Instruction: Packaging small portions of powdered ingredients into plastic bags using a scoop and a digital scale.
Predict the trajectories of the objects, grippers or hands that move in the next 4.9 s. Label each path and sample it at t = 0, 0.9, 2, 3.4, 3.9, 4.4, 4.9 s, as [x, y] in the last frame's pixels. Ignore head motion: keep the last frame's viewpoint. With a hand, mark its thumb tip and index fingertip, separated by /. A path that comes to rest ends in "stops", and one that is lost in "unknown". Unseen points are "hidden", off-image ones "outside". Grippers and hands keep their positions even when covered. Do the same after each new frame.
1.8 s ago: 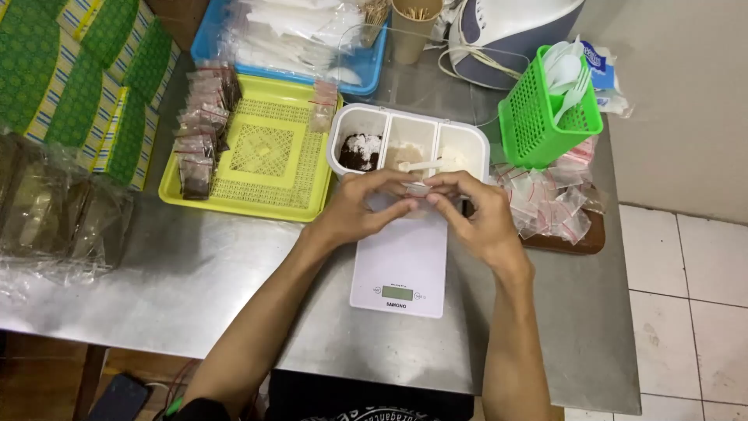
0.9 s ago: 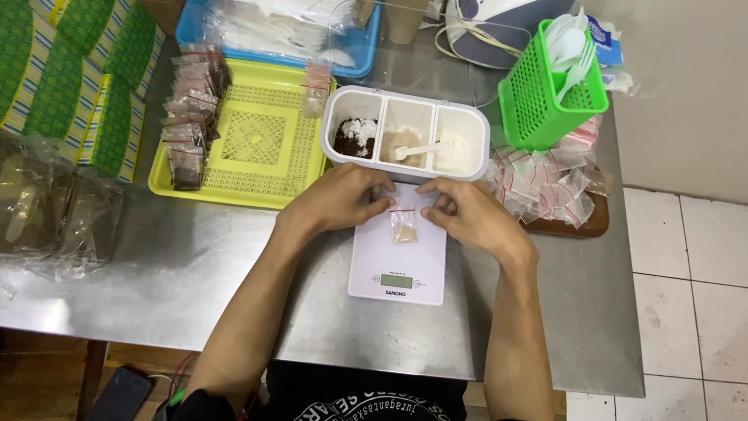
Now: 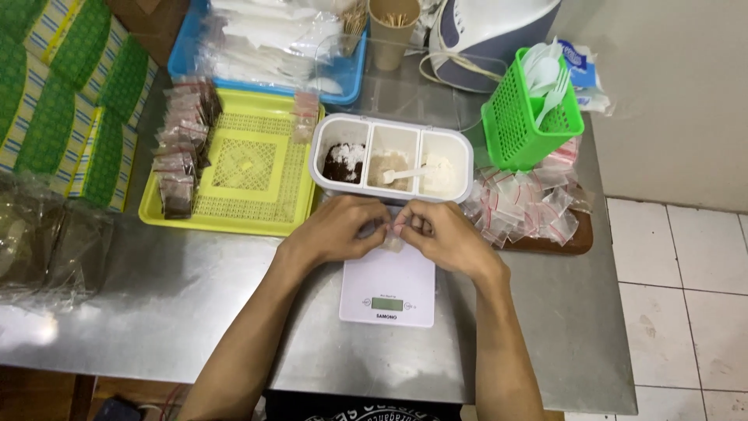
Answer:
small zip bag of beige powder: [394, 237] [359, 187] hidden [298, 131] stops
small clear zip bag with red seal: hidden hidden hidden [512, 181] [391, 194] [380, 201] [380, 202]
left hand: [386, 230]/[382, 229] [349, 181]/[352, 178] [314, 138]/[307, 124] [382, 207]/[385, 201] [388, 214]/[387, 187] [380, 211]/[387, 190] [381, 212]/[385, 193]
right hand: [402, 232]/[398, 228] [406, 193]/[403, 193] [402, 196]/[400, 194] [480, 168]/[505, 154] [377, 206]/[400, 186] [377, 207]/[384, 202] [386, 203]/[385, 202]

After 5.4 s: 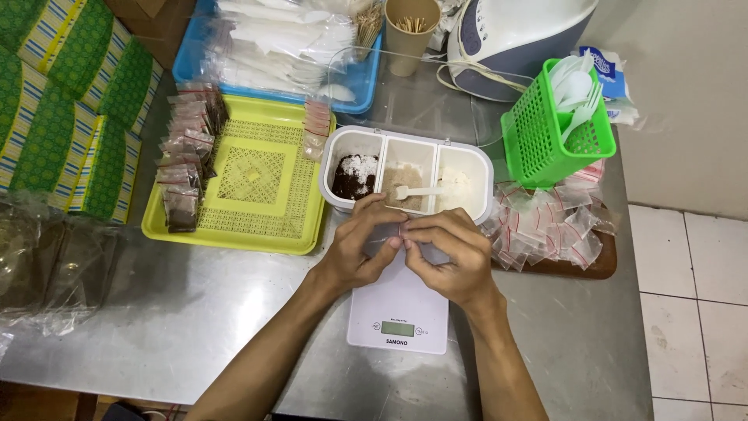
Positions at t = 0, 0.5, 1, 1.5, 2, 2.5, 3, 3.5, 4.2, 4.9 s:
small clear zip bag with red seal: [395, 232] [392, 231] [391, 231] [396, 226] [397, 222] [394, 225] [394, 226] [394, 227] [386, 213] [378, 211]
small white plastic scoop: [418, 192] [418, 192] [418, 192] [418, 192] [418, 192] [418, 192] [418, 192] [418, 192] [419, 193] [410, 164]
left hand: [399, 238]/[406, 218] [401, 236]/[407, 221] [403, 236]/[406, 222] [407, 235]/[409, 217] [406, 235]/[401, 207] [402, 233]/[401, 210] [405, 233]/[404, 212] [408, 233]/[407, 213] [395, 219]/[388, 200] [391, 215]/[383, 194]
right hand: [405, 234]/[399, 237] [408, 234]/[397, 232] [409, 231]/[397, 229] [409, 225]/[399, 226] [409, 225]/[400, 227] [405, 225]/[398, 226] [403, 225]/[397, 226] [404, 225]/[398, 228] [433, 200]/[440, 191] [408, 169]/[409, 168]

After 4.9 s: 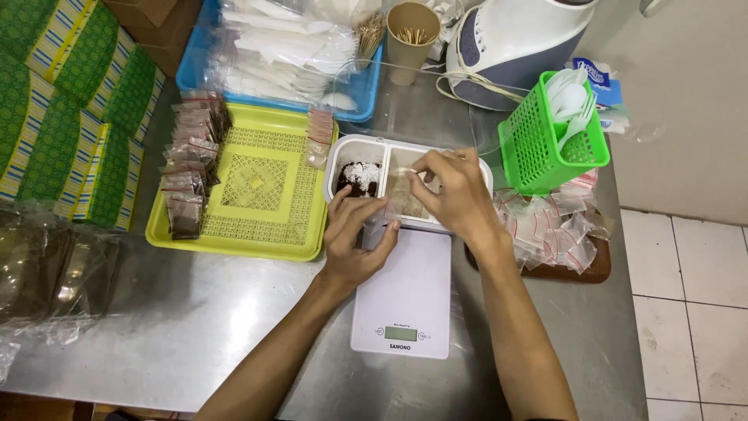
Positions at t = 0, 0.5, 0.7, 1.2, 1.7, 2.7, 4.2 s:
small white plastic scoop: [414, 172] [417, 180] [411, 180] [427, 188] [429, 194] [425, 204] [418, 212]
right hand: [411, 176]/[413, 176] [419, 191]/[425, 194] [410, 195]/[419, 197] [421, 197]/[436, 198] [437, 195]/[446, 197] [442, 204]/[451, 209] [436, 214]/[447, 217]

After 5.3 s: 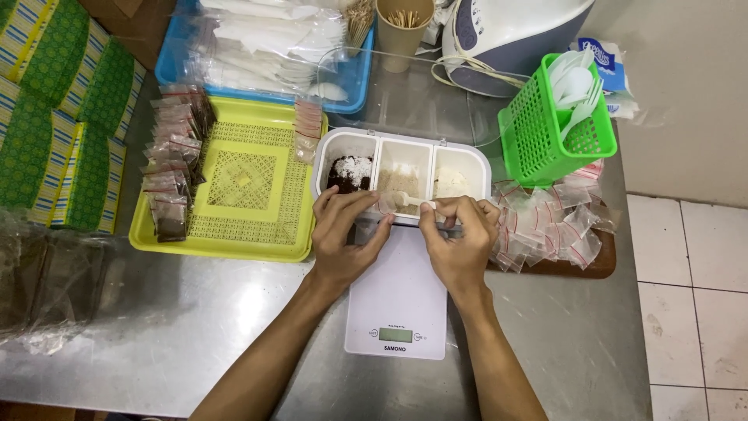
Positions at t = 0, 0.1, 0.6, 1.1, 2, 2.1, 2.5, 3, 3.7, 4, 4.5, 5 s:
small white plastic scoop: [416, 202] [416, 202] [430, 193] [410, 212] [407, 206] [411, 202] [420, 202] [406, 214] [405, 204] [428, 194] [431, 194] [410, 202]
right hand: [429, 202]/[434, 216] [431, 203]/[437, 215] [463, 194]/[472, 206] [427, 212]/[440, 219] [418, 206]/[427, 218] [427, 205]/[436, 215] [452, 201]/[466, 214] [423, 215]/[436, 226] [415, 205]/[420, 225] [455, 196]/[458, 209] [460, 202]/[470, 223] [422, 206]/[427, 221]

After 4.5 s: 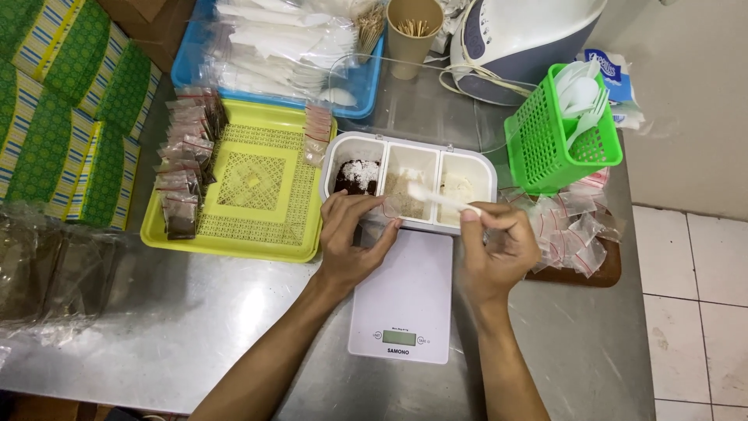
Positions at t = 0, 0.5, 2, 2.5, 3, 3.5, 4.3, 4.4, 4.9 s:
small white plastic scoop: [438, 199] [418, 206] [440, 199] [416, 207] [416, 208] [415, 208] [420, 211] [418, 212] [438, 200]
right hand: [467, 207]/[477, 228] [430, 210]/[434, 225] [472, 205]/[480, 223] [424, 213]/[426, 229] [425, 210]/[428, 227] [434, 211]/[439, 221] [450, 214]/[464, 228] [446, 216]/[458, 230] [465, 207]/[473, 223]

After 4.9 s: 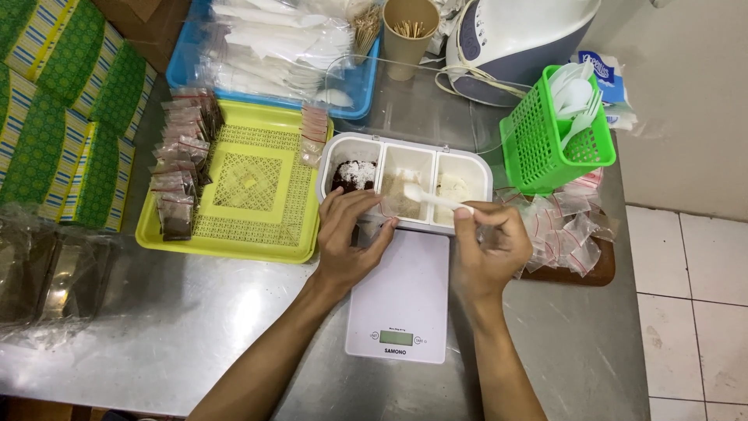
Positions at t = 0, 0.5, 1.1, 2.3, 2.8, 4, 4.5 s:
small white plastic scoop: [434, 200] [410, 209] [420, 204] [425, 201] [411, 207] [433, 200] [427, 203]
right hand: [461, 206]/[468, 223] [420, 212]/[426, 221] [445, 207]/[450, 202] [459, 206]/[469, 208] [430, 209]/[432, 211] [453, 204]/[461, 202] [452, 205]/[459, 198]

